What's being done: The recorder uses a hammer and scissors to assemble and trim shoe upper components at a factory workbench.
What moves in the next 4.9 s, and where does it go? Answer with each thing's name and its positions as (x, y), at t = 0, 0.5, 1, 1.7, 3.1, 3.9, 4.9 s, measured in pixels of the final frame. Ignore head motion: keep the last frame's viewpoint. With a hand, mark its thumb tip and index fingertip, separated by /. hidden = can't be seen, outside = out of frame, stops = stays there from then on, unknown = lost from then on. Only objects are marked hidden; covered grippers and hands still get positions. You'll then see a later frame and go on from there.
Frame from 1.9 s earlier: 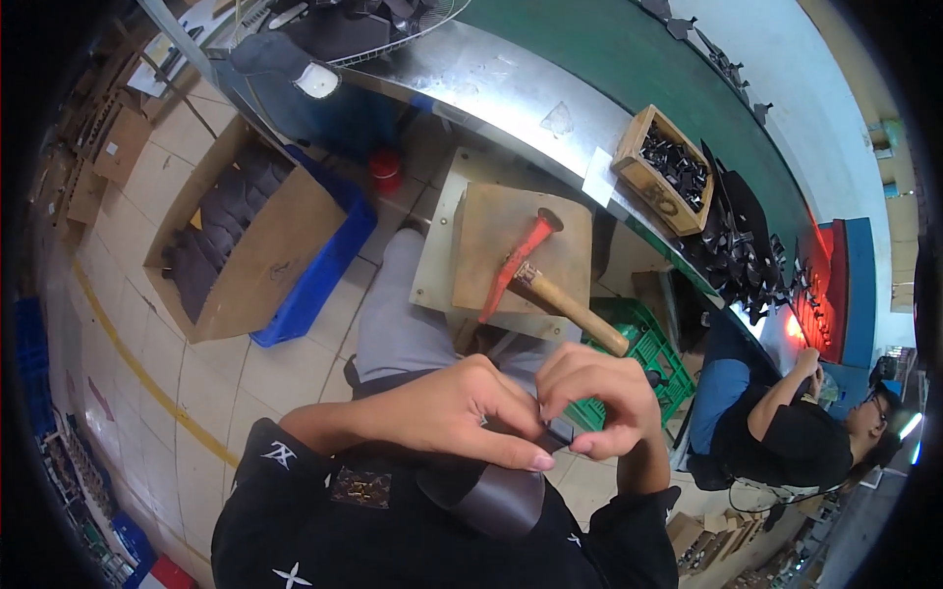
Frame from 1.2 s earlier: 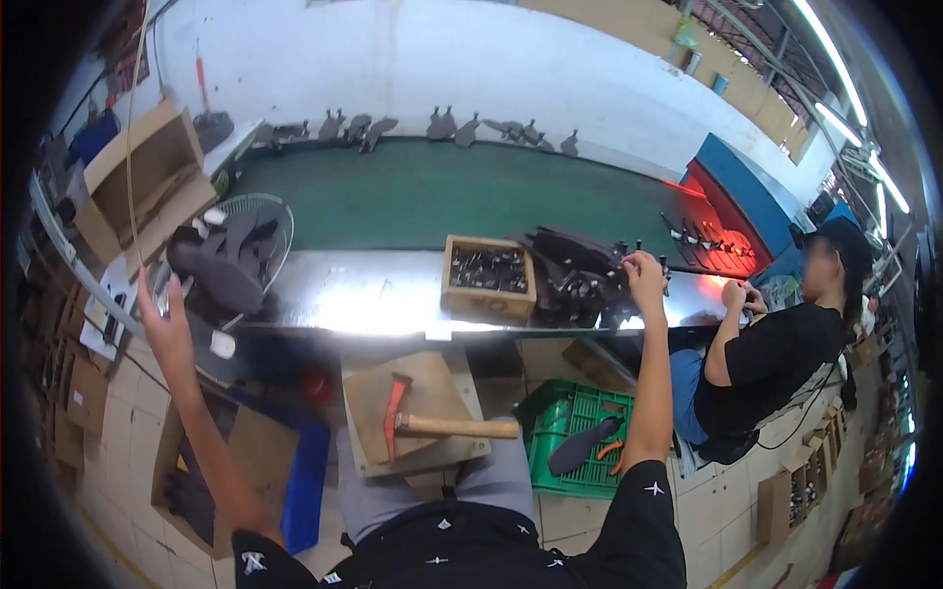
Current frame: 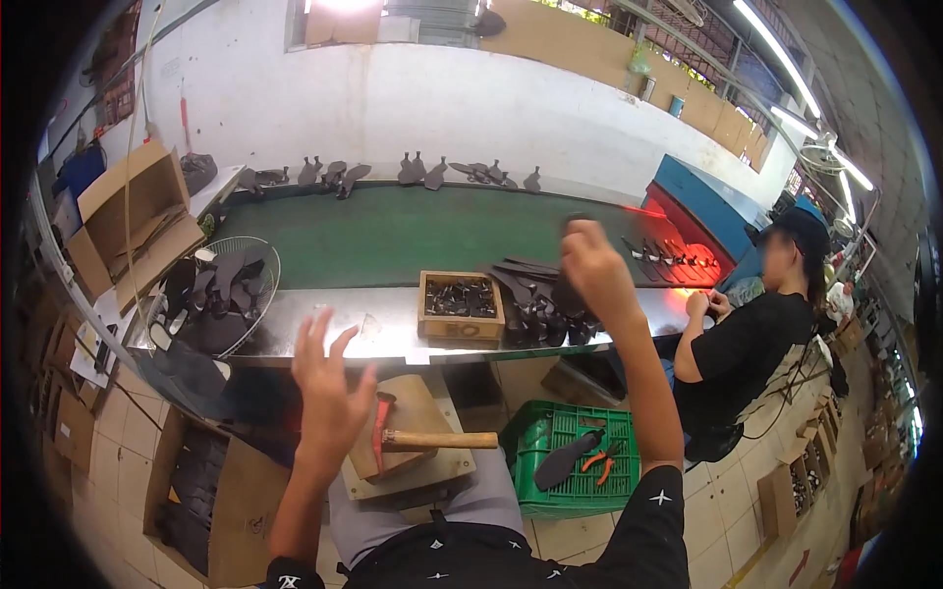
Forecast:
red-headed hammer with wooden handle: (417, 440) (417, 440) (567, 493) (573, 450) (412, 378) (416, 368) (476, 398)
dark shoe sole with heel: (572, 280) (353, 452) (418, 444) (418, 444) (424, 464) stops
small black heel tip: hidden hidden hidden (466, 285) (396, 393) (399, 398) (400, 404)
left hand: (368, 369)/(347, 329) (355, 425)/(320, 381) (411, 356)/(390, 317) (460, 282)/(455, 276) (401, 405)/(395, 390) (401, 408)/(397, 392) (409, 425)/(366, 369)
right hand: (569, 255)/(570, 250) (440, 460)/(438, 414) (532, 500)/(536, 505) (544, 452)/(542, 441) (406, 396)/(407, 384) (419, 391)/(419, 382) (467, 438)/(455, 409)

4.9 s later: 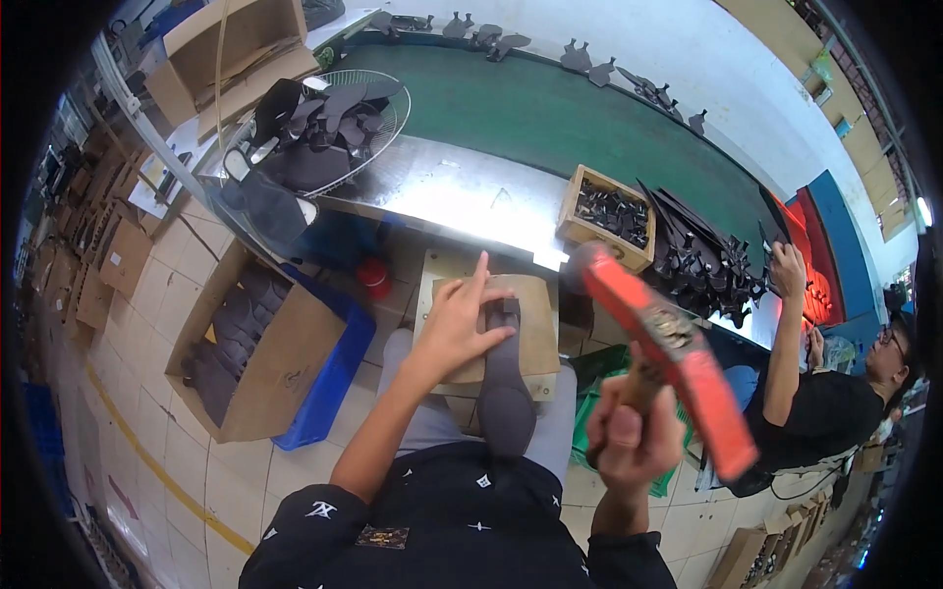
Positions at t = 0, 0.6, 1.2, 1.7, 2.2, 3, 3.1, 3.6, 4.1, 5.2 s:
red-headed hammer with wooden handle: (650, 368) (598, 328) (514, 352) (514, 352) (514, 352) (514, 352) (514, 352) (514, 352) (560, 378) (651, 429)
dark shoe sole with heel: (504, 389) (505, 384) (486, 495) (498, 489) (551, 461) (376, 89) (376, 89) hidden hidden hidden
dark shoe sole with heel: hidden hidden hidden hidden hidden (668, 217) (638, 215) (525, 345) (490, 373) (493, 367)
small black heel tip: (510, 308) (507, 319) (525, 435) (547, 446) hidden hidden hidden hidden hidden hidden
left hand: (509, 334)/(486, 254) (502, 336)/(510, 318) (519, 468)/(514, 465) (534, 473)/(527, 462) (542, 480)/(552, 459) (386, 177)/(374, 119) (530, 267)/(513, 171) (560, 389)/(536, 314) (499, 303)/(467, 247) (588, 205)/(589, 203)
right hand: (608, 406)/(602, 360) (586, 362)/(589, 331) (539, 456)/(520, 424) (547, 462)/(528, 435) (592, 396)/(590, 378) (688, 203)/(686, 214) (661, 210)/(663, 210) (623, 378)/(588, 328) (575, 419)/(589, 408) (625, 426)/(617, 427)

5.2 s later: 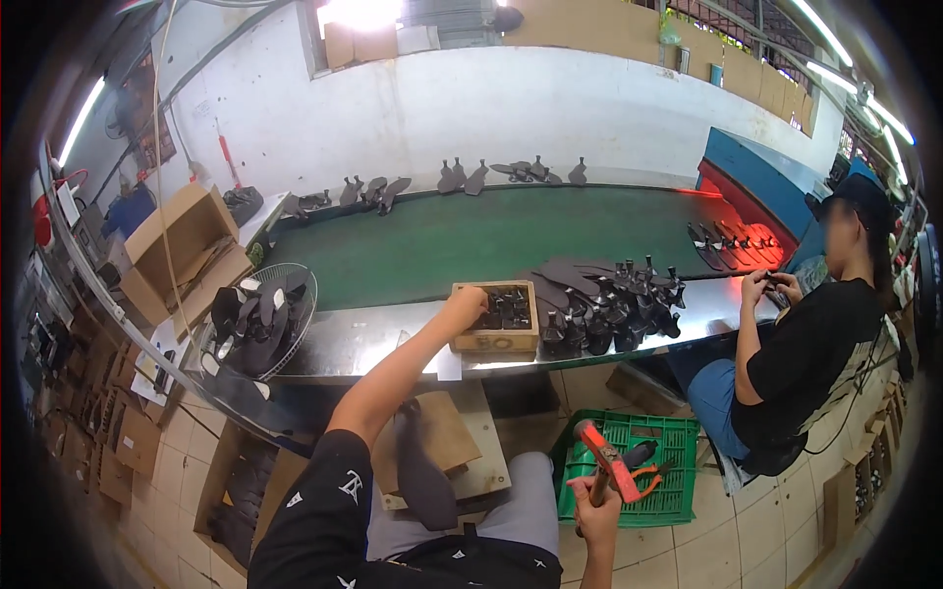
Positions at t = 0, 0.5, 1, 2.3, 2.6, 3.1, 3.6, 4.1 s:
red-headed hammer with wooden handle: (604, 474) (553, 378) (493, 405) (419, 407) (416, 404) (412, 425) (437, 420) (424, 438)
dark shoe sole with heel: (420, 471) (420, 471) (420, 471) (431, 486) stops
small black heel tip: hidden (464, 360) (434, 428) hidden hidden hidden (417, 424) hidden
left hand: (483, 312)/(484, 309) (454, 359)/(462, 363) (428, 442)/(419, 433) (421, 432)/(413, 420) stops
right hand: (576, 482)/(573, 485) (507, 401)/(508, 386) (441, 439)/(443, 423) (437, 423)/(421, 409) (429, 424)/(416, 410) (441, 432)/(418, 420) (447, 457)/(447, 427) (438, 469)/(432, 432)

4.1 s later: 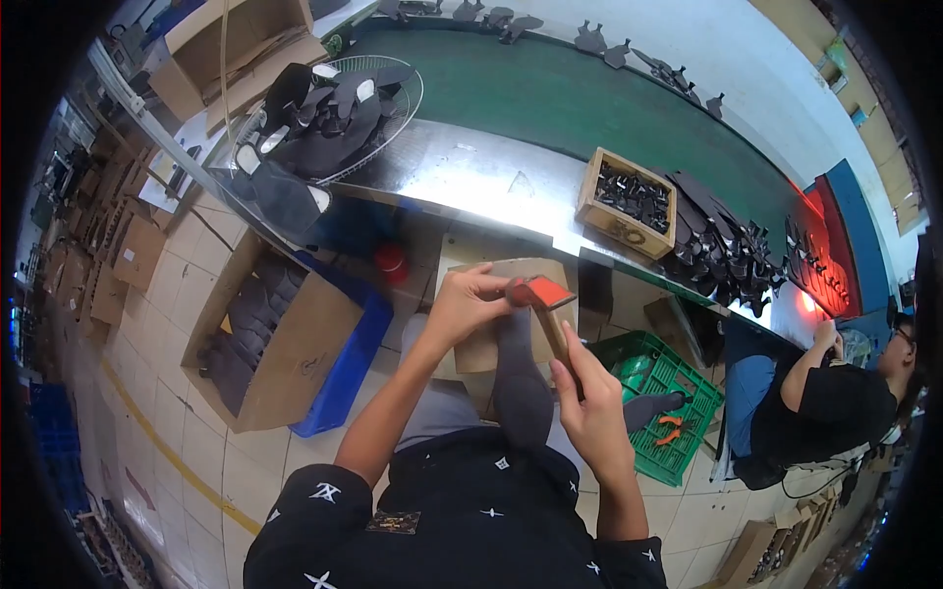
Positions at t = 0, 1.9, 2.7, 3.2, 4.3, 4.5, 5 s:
red-headed hammer with wooden handle: (551, 324) (542, 344) stops
dark shoe sole with heel: (520, 383) (525, 525) (544, 547) (541, 519) (543, 503) (530, 484) (509, 367)
small black heel tip: hidden (566, 454) (587, 478) hidden hidden hidden hidden
left hand: (517, 305)/(522, 287) (563, 478)/(571, 491) (577, 506)/(578, 518) (587, 472)/(590, 467) (584, 461)/(586, 450) (585, 432)/(592, 404) (562, 393)/(568, 357)
right hand: (557, 369)/(567, 322) (603, 467)/(537, 456) (634, 469)/(563, 477) (583, 468)/(569, 445) (588, 441)/(569, 418) (591, 430)/(580, 412) (658, 308)/(668, 281)

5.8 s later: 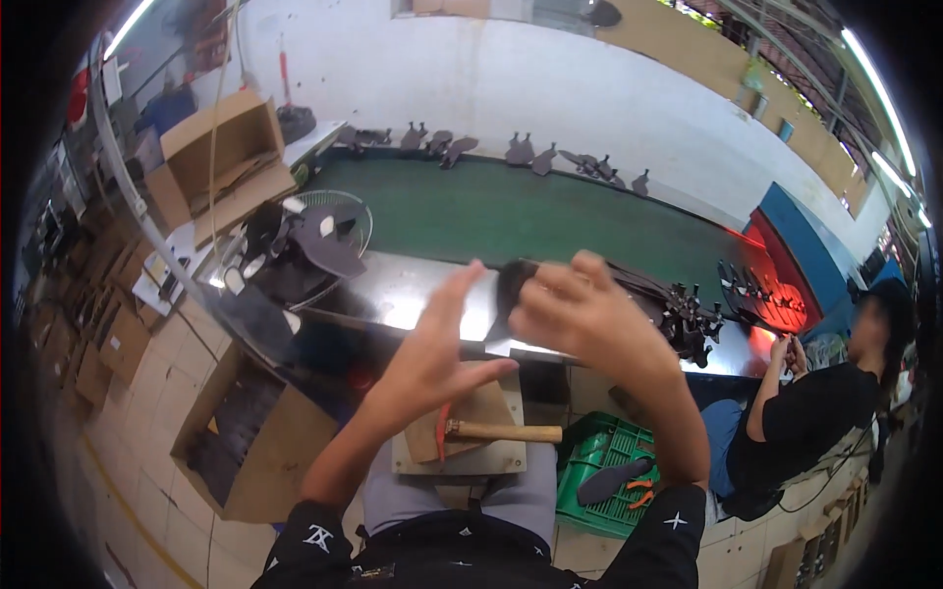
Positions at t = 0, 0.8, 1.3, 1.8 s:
red-headed hammer with wooden handle: (480, 430) (579, 525) (587, 497) (621, 465)
dark shoe sole with heel: (510, 299) (455, 438) stops
left hand: (500, 362)/(477, 275) (495, 324)/(486, 290) (543, 296)/(542, 293) (546, 300)/(549, 292)
right hand: (547, 329)/(525, 317) (557, 550)/(561, 552) (563, 511)/(555, 513) (584, 477)/(584, 460)

